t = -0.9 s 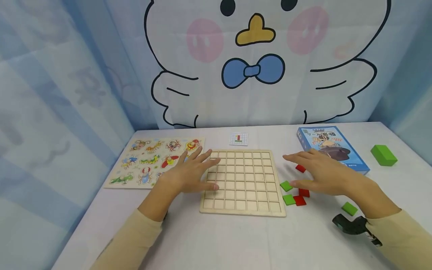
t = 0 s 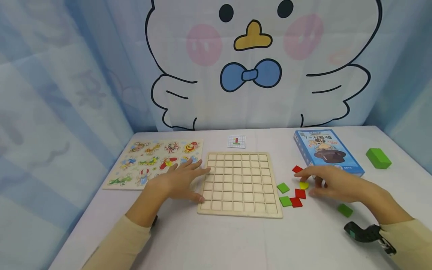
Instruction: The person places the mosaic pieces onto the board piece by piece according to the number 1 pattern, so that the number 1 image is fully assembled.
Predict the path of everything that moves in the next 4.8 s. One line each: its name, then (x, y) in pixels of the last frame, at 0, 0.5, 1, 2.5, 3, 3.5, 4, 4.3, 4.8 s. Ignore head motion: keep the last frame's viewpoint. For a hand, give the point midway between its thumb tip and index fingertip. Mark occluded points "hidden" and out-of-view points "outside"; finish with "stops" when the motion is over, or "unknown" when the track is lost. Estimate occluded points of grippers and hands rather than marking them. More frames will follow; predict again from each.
yellow mosaic tile: (304, 185) (305, 189) (307, 187) (276, 166) (268, 163) (263, 162) (255, 160) (251, 158) (242, 157)
left hand: (209, 182) (208, 186) (208, 188) (209, 188) (208, 189) stops
right hand: (301, 185) (303, 191) (304, 188) (275, 167) (268, 166) (263, 164) (255, 161) (251, 160) (242, 158)

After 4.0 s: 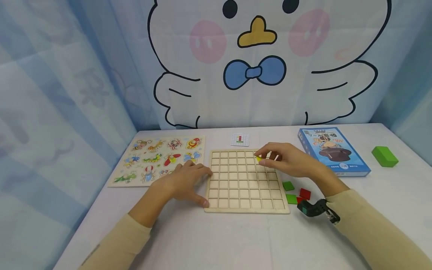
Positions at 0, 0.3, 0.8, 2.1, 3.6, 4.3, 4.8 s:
yellow mosaic tile: (259, 159) (255, 157) (246, 155) (231, 154) (231, 157) (231, 161) (233, 161)
right hand: (259, 160) (255, 158) (246, 157) (231, 155) (230, 159) (233, 160) (234, 162)

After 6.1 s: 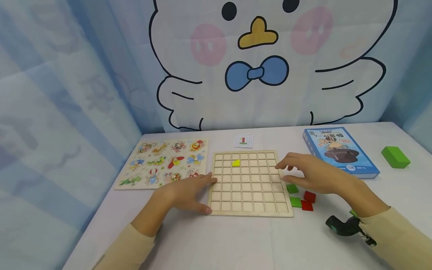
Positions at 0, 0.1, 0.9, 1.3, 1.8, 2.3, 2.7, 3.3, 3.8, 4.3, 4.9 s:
red square mosaic tile: (310, 197) (310, 197) (310, 197) (310, 197) (313, 200) (313, 196) (314, 187) (294, 171) (275, 157) (260, 150) (251, 146)
right hand: (279, 175) (280, 176) (304, 189) (309, 197) (311, 199) (310, 195) (312, 189) (293, 172) (275, 159) (260, 151) (252, 147)

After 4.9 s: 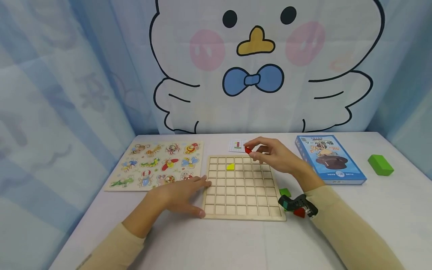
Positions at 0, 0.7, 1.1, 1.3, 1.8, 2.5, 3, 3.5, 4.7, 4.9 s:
red square mosaic tile: (248, 150) (243, 154) (238, 161) (238, 163) stops
right hand: (248, 151) (243, 155) (238, 162) (237, 164) (239, 165) (252, 160) (276, 163) (289, 166) (300, 178) (299, 178)

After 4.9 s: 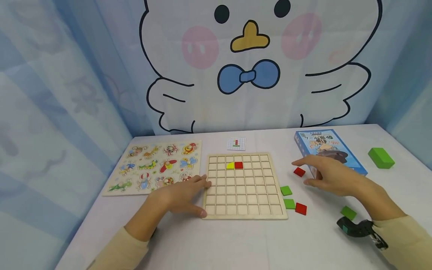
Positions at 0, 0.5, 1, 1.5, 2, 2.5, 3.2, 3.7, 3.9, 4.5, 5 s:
red square mosaic tile: (299, 172) (299, 172) (308, 181) (312, 188) (302, 181) (296, 172) (286, 156) (276, 152) (272, 151) (258, 150) (249, 155)
right hand: (299, 175) (298, 177) (302, 182) (305, 189) (299, 183) (295, 174) (287, 158) (278, 153) (272, 153) (259, 153) (249, 156)

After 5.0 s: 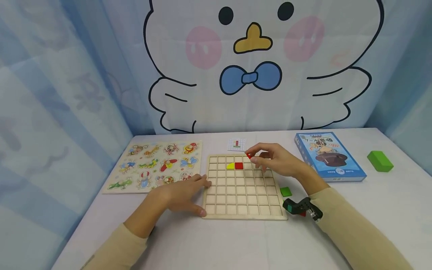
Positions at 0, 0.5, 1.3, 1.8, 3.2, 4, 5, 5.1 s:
red square mosaic tile: (250, 156) (238, 164) (238, 172) stops
right hand: (250, 157) (240, 163) (238, 169) (239, 169) (264, 177) (284, 183) (297, 194) (298, 196)

